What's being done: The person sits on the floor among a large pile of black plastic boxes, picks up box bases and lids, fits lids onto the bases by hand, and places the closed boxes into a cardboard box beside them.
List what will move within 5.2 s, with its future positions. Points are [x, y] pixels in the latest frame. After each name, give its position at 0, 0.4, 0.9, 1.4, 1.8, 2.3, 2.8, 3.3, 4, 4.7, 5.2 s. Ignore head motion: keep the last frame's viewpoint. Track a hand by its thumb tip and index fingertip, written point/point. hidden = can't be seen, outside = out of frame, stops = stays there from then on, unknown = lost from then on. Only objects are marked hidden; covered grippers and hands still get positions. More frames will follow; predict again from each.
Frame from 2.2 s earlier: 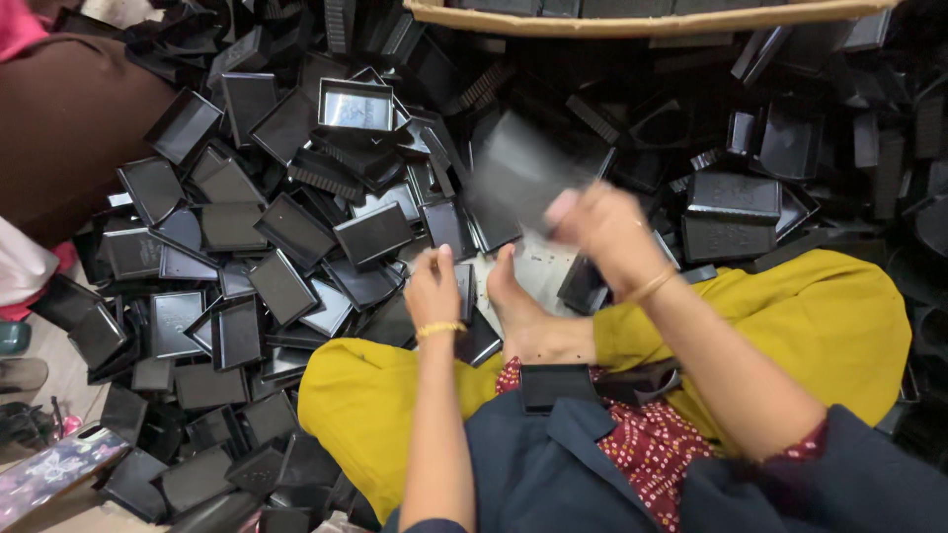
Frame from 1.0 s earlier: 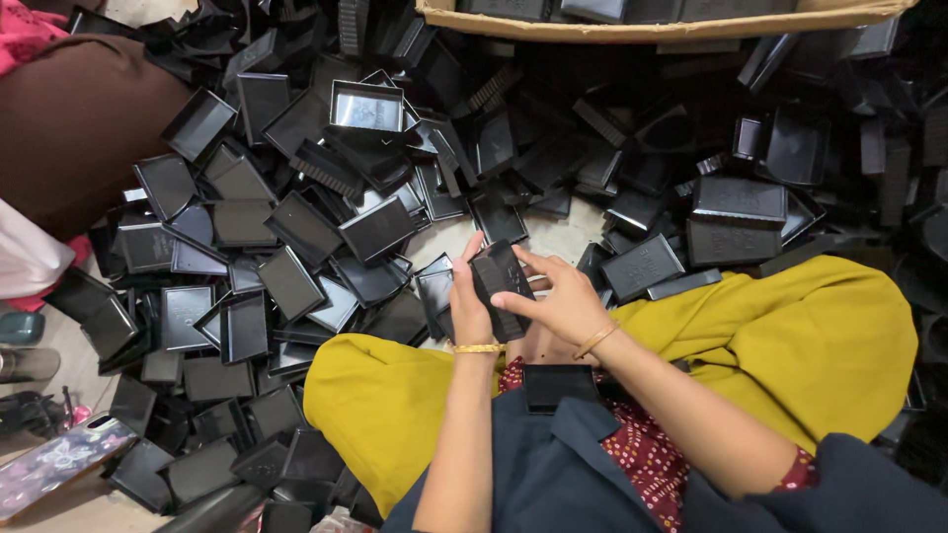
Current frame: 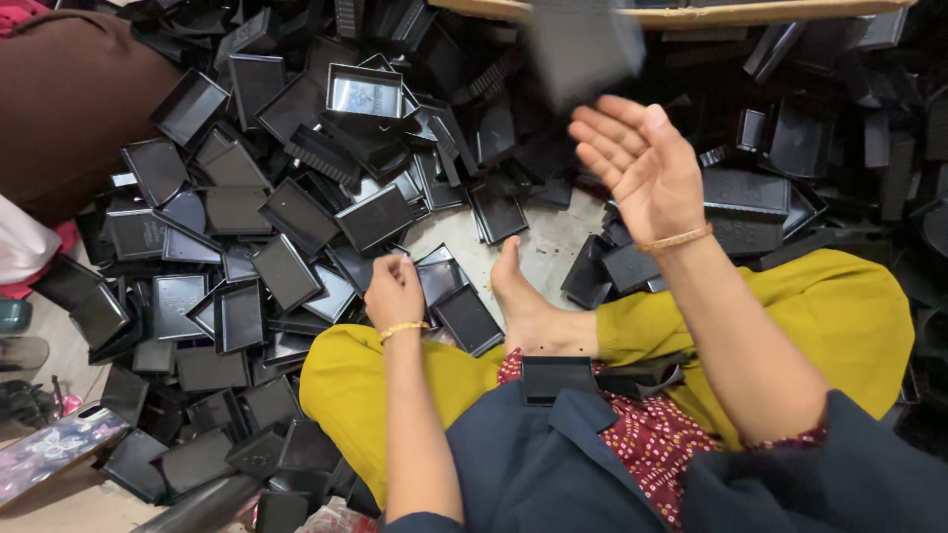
black plastic box base: [467, 318] [420, 282] [465, 284] [485, 305] [481, 305] hidden hidden hidden hidden hidden hidden
black plastic box lid: hidden [454, 308] [495, 280] [491, 300] [484, 296] hidden hidden hidden hidden hidden hidden
black plastic box base: [440, 275] [440, 275] [440, 275] [440, 275] [440, 275] [458, 269] [470, 285] [471, 273] [521, 301] hidden hidden
black plastic box lid: [630, 266] [630, 266] [630, 266] [630, 266] [630, 266] [630, 266] [542, 321] [560, 295] [528, 293] hidden hidden
left hand: [414, 257]/[407, 259] [415, 275]/[394, 249] [418, 253]/[457, 228] [431, 254]/[473, 254] [410, 256]/[447, 272] [440, 265]/[421, 245] [401, 269]/[421, 232] [464, 253]/[462, 237] [472, 254]/[497, 251] [322, 201]/[295, 200] [416, 242]/[381, 220]
right hand: [615, 141]/[594, 142] [454, 338]/[456, 282] [504, 318]/[517, 269] [510, 318]/[502, 297] [509, 322]/[527, 299] [577, 252]/[554, 236] [547, 343]/[533, 292] [553, 327]/[549, 260] [523, 324]/[511, 284] [658, 107]/[640, 93] [609, 303]/[600, 264]

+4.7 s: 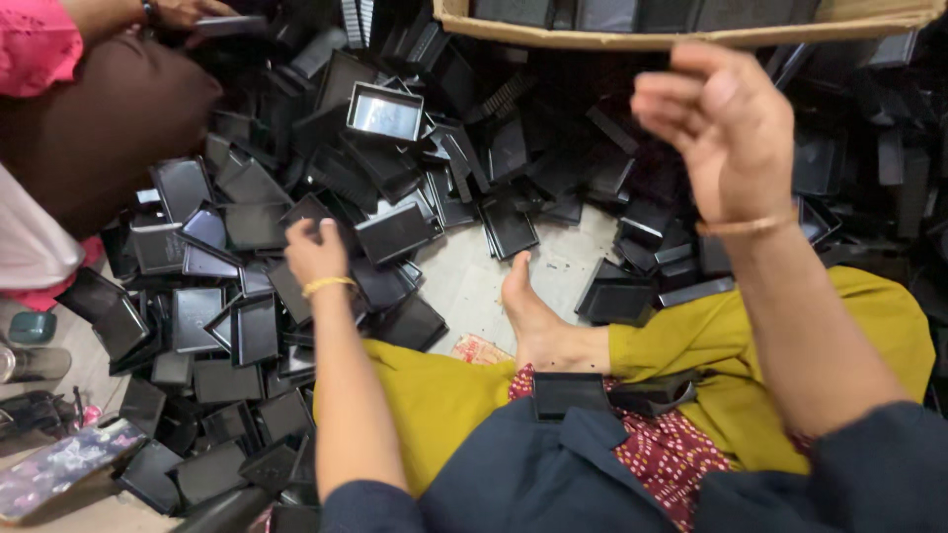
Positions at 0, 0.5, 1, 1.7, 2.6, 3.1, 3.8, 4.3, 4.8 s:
black plastic box base: hidden [401, 255] [440, 270] [520, 298] hidden hidden hidden hidden hidden
black plastic box lid: [615, 298] [606, 288] [548, 320] [533, 294] hidden hidden hidden hidden hidden
black plastic box base: hidden hidden hidden [439, 278] [443, 277] [439, 292] [497, 292] [494, 306] hidden
black plastic box lid: hidden hidden hidden hidden hidden [526, 259] [509, 286] [499, 298] hidden
left hand: [336, 216]/[309, 214] [427, 255]/[392, 233] [411, 284]/[408, 264] [484, 266]/[512, 243] [421, 263]/[395, 258] [418, 272]/[421, 263] [453, 266]/[488, 239] [439, 264]/[466, 278] [455, 189]/[440, 203]
right hand: [669, 126]/[650, 112] [619, 317]/[610, 277] [560, 324]/[550, 286] [520, 334]/[542, 266] [578, 165]/[562, 144] [539, 274]/[533, 240] [515, 320]/[519, 265] [519, 334]/[525, 308] [547, 164]/[545, 151]

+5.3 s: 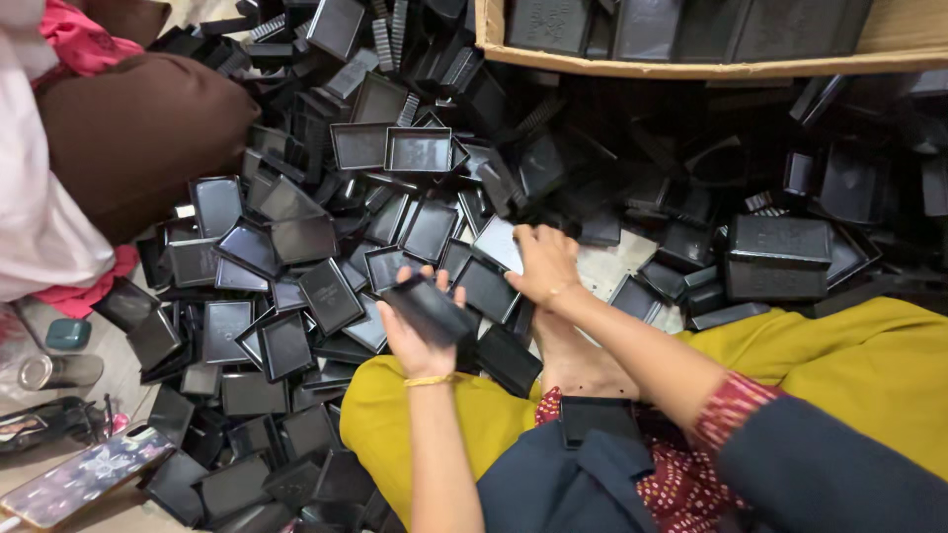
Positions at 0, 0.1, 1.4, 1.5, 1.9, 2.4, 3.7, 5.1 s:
black plastic box base: [430, 311] [442, 311] [507, 324] [556, 173] hidden hidden hidden hidden
black plastic box lid: [501, 244] [505, 248] [508, 315] [554, 166] hidden hidden hidden hidden
black plastic box base: hidden hidden [486, 294] [486, 294] [462, 295] [440, 309] [687, 61] hidden
black plastic box lid: hidden hidden hidden [521, 302] [513, 311] [551, 310] [686, 55] hidden
black plastic box base: hidden hidden [471, 263] [471, 263] [471, 263] [471, 263] [471, 263] [509, 329]
left hand: [383, 300]/[405, 270] [396, 294]/[424, 263] [448, 286]/[466, 293] [446, 276]/[450, 279] [431, 283]/[427, 272] [388, 305]/[404, 278] [495, 284]/[488, 285] [466, 280]/[503, 281]
right hand: [511, 277]/[516, 234] [506, 285]/[512, 244] [531, 315]/[544, 295] [595, 218]/[589, 206] [523, 305]/[502, 291] [555, 342]/[554, 300] [692, 140]/[666, 127] [532, 344]/[525, 318]

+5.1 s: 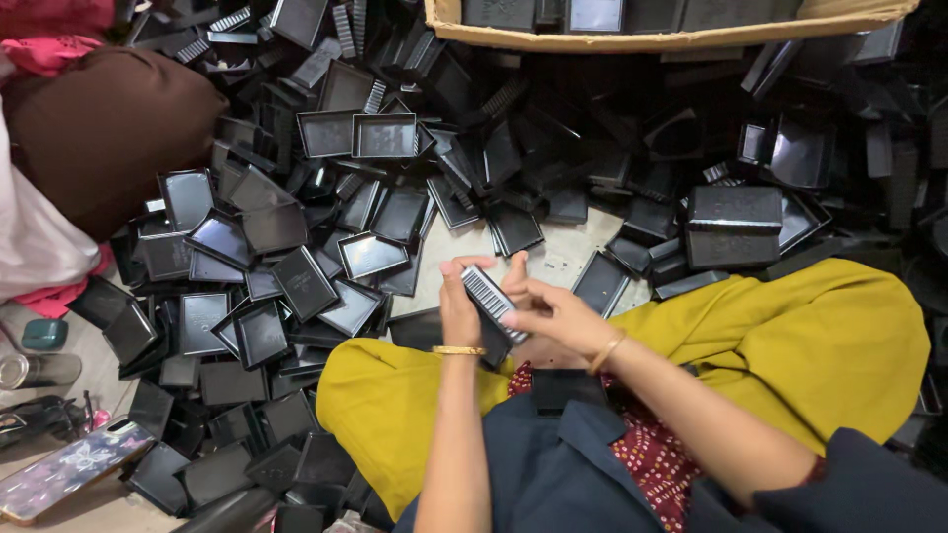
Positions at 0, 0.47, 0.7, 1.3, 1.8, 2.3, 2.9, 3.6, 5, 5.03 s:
black plastic box base: [418, 329] [418, 329] [425, 327] [471, 292] [522, 301] [533, 324] hidden hidden hidden hidden
black plastic box lid: hidden hidden hidden [583, 245] [533, 294] [537, 317] hidden hidden hidden hidden
black plastic box base: hidden hidden hidden hidden [449, 285] [449, 285] [455, 289] [505, 299] hidden hidden
black plastic box lid: [600, 283] [600, 283] [600, 283] [600, 283] [600, 283] [600, 283] [600, 283] [589, 310] hidden hidden
left hand: [442, 264]/[480, 264] [428, 268]/[448, 271] [425, 316]/[428, 297] [457, 294]/[454, 254] [476, 270]/[509, 246] [489, 269]/[498, 282] [448, 284]/[412, 266] [452, 265]/[485, 255] [473, 294]/[449, 278] [475, 298]/[452, 281]
right hand: [508, 323]/[502, 298] [519, 288]/[535, 270] [587, 108]/[585, 61] [600, 273]/[593, 238] [533, 319]/[541, 260] [543, 323]/[537, 313] [562, 179]/[587, 167] [593, 322]/[614, 291] [574, 148]/[560, 148] [553, 161]/[544, 160]

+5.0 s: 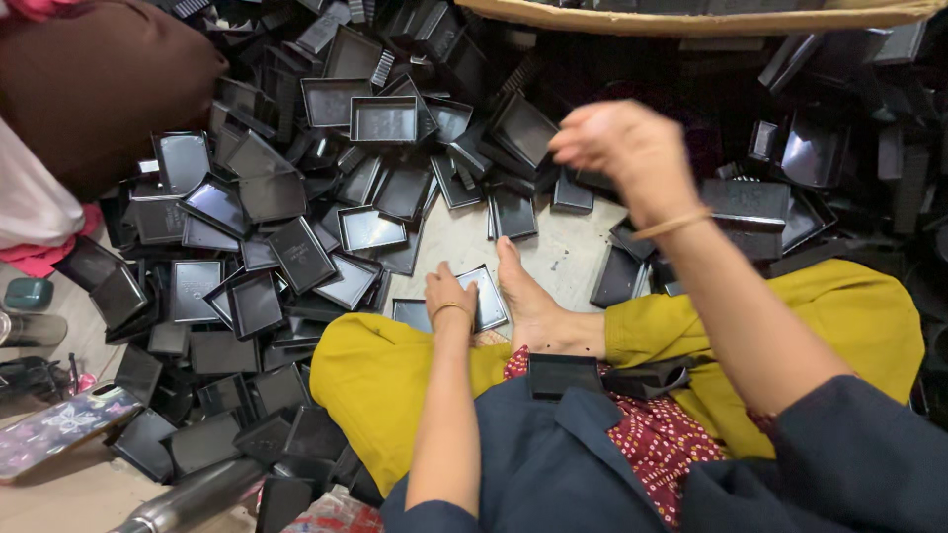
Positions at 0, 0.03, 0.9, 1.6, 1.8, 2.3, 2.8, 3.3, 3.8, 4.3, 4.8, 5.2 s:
black plastic box base: [480, 298] [480, 298] [510, 295] [536, 297] [540, 301] [546, 308] [621, 76] hidden hidden hidden hidden hidden
black plastic box lid: hidden hidden [572, 278] [549, 290] [553, 295] [554, 305] [621, 71] hidden hidden hidden hidden hidden
black plastic box base: hidden hidden hidden hidden hidden hidden hidden hidden [420, 240] [465, 300] [478, 322] hidden
black plastic box base: hidden hidden hidden hidden hidden hidden hidden hidden [469, 240] [469, 240] [473, 239] [494, 261]
black plastic box lid: hidden hidden hidden hidden hidden hidden [564, 284] [564, 284] [564, 284] [564, 284] [554, 292] [540, 275]
left hand: [468, 277]/[445, 260] [470, 281]/[448, 262] [481, 254]/[500, 236] [490, 247]/[530, 239] [495, 250]/[528, 240] [527, 252]/[533, 265] [326, 248]/[324, 247] [367, 251]/[315, 234] [431, 250]/[421, 225] [447, 273]/[448, 253] [462, 223]/[464, 178] [481, 285]/[462, 236]
right hand: [582, 132]/[567, 132] [560, 145]/[551, 143] [594, 241]/[589, 246] [549, 322]/[563, 261] [553, 324]/[564, 259] [564, 311]/[541, 303] [661, 153]/[648, 145] [588, 277]/[548, 232] [597, 252]/[616, 215] [574, 290]/[590, 261] [570, 332]/[559, 269] [550, 323]/[553, 256]

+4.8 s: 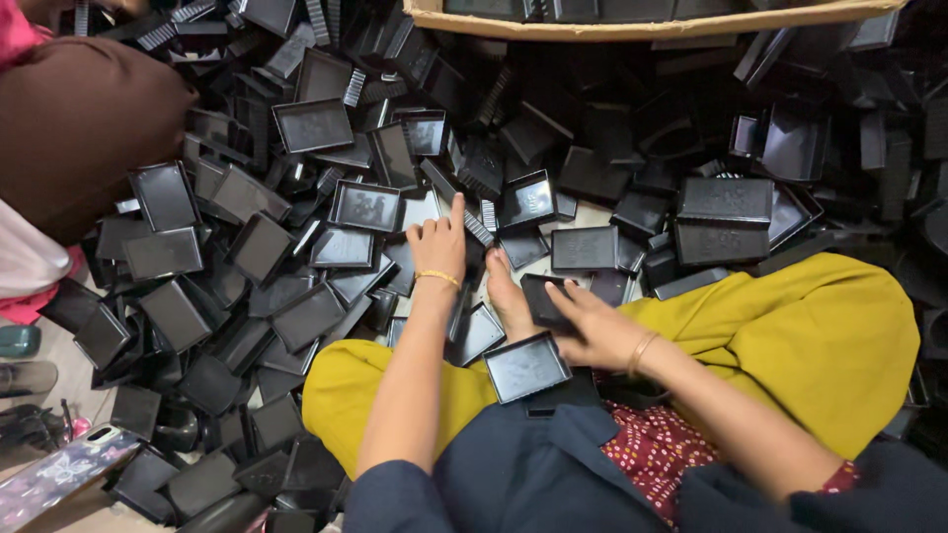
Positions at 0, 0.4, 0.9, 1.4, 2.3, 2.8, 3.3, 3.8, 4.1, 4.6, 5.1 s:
black plastic box base: [462, 255] [482, 280] [486, 292] [520, 292] [570, 60] hidden hidden hidden hidden hidden hidden
black plastic box lid: [548, 301] [532, 287] [521, 292] [531, 285] [570, 55] hidden hidden hidden hidden hidden hidden
black plastic box base: hidden hidden hidden hidden [441, 262] [461, 288] [476, 301] [487, 298] [475, 308] [522, 300] [520, 314]
black plastic box lid: hidden hidden hidden hidden hidden hidden hidden [524, 257] [517, 257] [541, 292] [531, 310]
left hand: [453, 235]/[450, 191] [475, 298]/[452, 250] [449, 274]/[471, 245] [498, 275]/[508, 249] [452, 246]/[431, 234] [444, 273]/[437, 247] [437, 271]/[453, 262] [446, 270]/[473, 260] [434, 278]/[460, 266] [480, 270]/[518, 256] [485, 270]/[524, 261]
right hand: [569, 338]/[552, 276] [547, 332]/[545, 264] [529, 330]/[529, 268] [539, 323]/[543, 262] [575, 140]/[559, 151] [517, 256]/[526, 244] [520, 251]/[520, 245] [521, 272]/[526, 256] [535, 268]/[531, 262] [545, 321]/[561, 265] [545, 329]/[539, 292]

